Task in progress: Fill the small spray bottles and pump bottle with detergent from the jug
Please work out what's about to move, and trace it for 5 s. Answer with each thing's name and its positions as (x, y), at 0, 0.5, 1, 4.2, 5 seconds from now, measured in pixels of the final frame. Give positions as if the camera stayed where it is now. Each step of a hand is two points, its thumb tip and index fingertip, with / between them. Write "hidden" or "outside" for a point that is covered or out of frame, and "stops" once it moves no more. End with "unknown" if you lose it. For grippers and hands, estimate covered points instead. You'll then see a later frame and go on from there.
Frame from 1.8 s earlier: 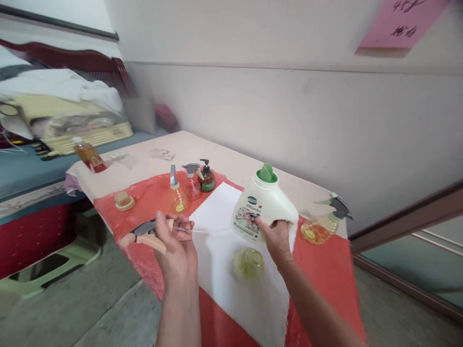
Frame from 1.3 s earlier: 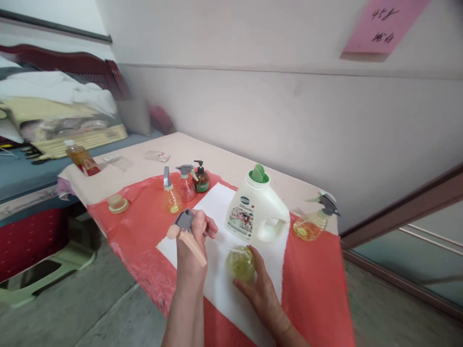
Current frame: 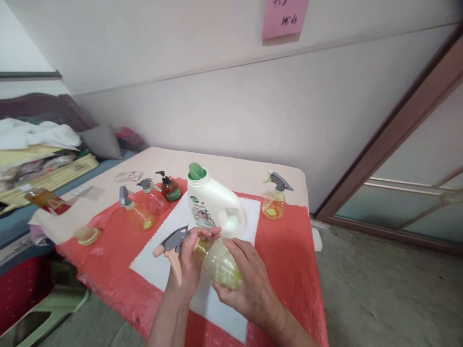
round yellow spray bottle: (221, 262) (219, 284) (203, 270) (296, 221) (296, 221)
gray spray head with peach trigger: (172, 244) (182, 242) (158, 240) (314, 207) (314, 207)
ribbed yellow spray bottle: (140, 216) (140, 216) (140, 216) (144, 223) (197, 270)
gray spray head with pale green trigger: (124, 197) (124, 197) (124, 197) (99, 210) (152, 231)
left hand: (196, 231)/(205, 234) (204, 237)/(209, 246) (180, 233)/(183, 242) (115, 205)/(122, 207) (169, 233)/(172, 244)
right hand: (224, 280)/(224, 241) (221, 284)/(213, 252) (210, 288)/(212, 255) (233, 240)/(236, 245) (211, 282)/(206, 255)

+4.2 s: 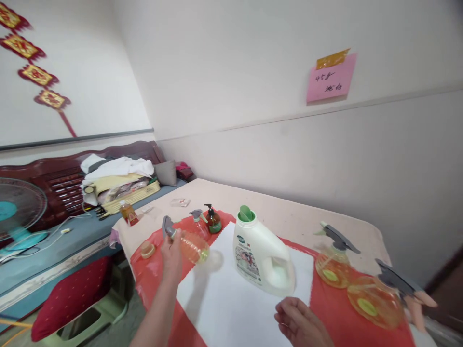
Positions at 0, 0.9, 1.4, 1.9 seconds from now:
ribbed yellow spray bottle: (192, 248) (243, 317) (242, 325) (251, 321)
gray spray head with pale green trigger: (169, 228) (209, 259) (217, 266) (163, 263)
left hand: (182, 228)/(183, 230) (222, 265)/(222, 276) (233, 272)/(231, 280) (181, 256)/(184, 265)
right hand: (281, 294)/(283, 303) (263, 335)/(253, 301) outside/(241, 296) outside/(254, 301)

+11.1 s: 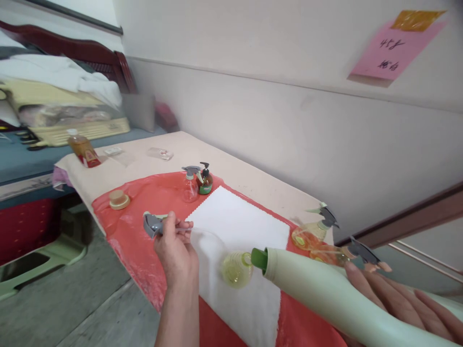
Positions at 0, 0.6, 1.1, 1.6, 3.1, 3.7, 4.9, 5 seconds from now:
white detergent jug with green spout: hidden hidden (336, 286) (295, 227) (267, 213) stops
ribbed yellow spray bottle: (237, 269) (237, 269) (237, 269) (237, 269) (237, 269) (250, 270) stops
gray spray head with pale green trigger: (153, 226) (153, 225) (155, 224) (156, 223) (168, 223) (227, 226) (226, 231) (223, 231)
left hand: (172, 214)/(176, 222) (173, 214)/(177, 222) (174, 213)/(178, 221) (175, 213)/(180, 222) (189, 214)/(192, 223) (251, 228)/(245, 233) (239, 233)/(240, 242) (237, 233)/(238, 241)

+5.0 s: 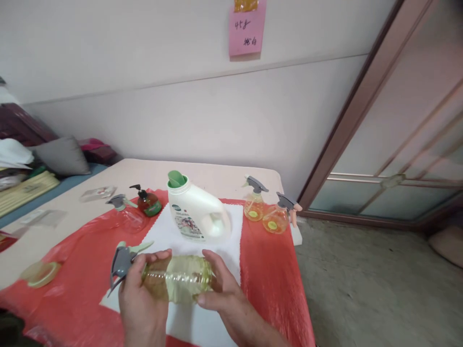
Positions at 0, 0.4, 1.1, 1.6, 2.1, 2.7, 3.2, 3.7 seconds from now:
ribbed yellow spray bottle: (181, 279) (180, 281) (184, 278) (246, 237) (253, 227) stops
gray spray head with pale green trigger: (123, 261) (122, 260) (128, 268) (246, 213) (252, 203) stops
pink spray bottle: (128, 215) (128, 215) (128, 215) (128, 215) (128, 215) (128, 215) (124, 215) (135, 231)
left hand: (146, 253)/(152, 260) (143, 254)/(151, 260) (158, 254)/(163, 257) (215, 265)/(206, 247) (200, 260)/(200, 255) (157, 248)/(162, 253) (138, 213)/(122, 213) (131, 228)/(128, 225)
right hand: (203, 284)/(203, 256) (205, 275)/(202, 262) (197, 299)/(203, 260) (240, 243)/(249, 224) (246, 232)/(264, 217) (215, 269)/(217, 253) (215, 265)/(214, 252) (217, 251)/(209, 252)

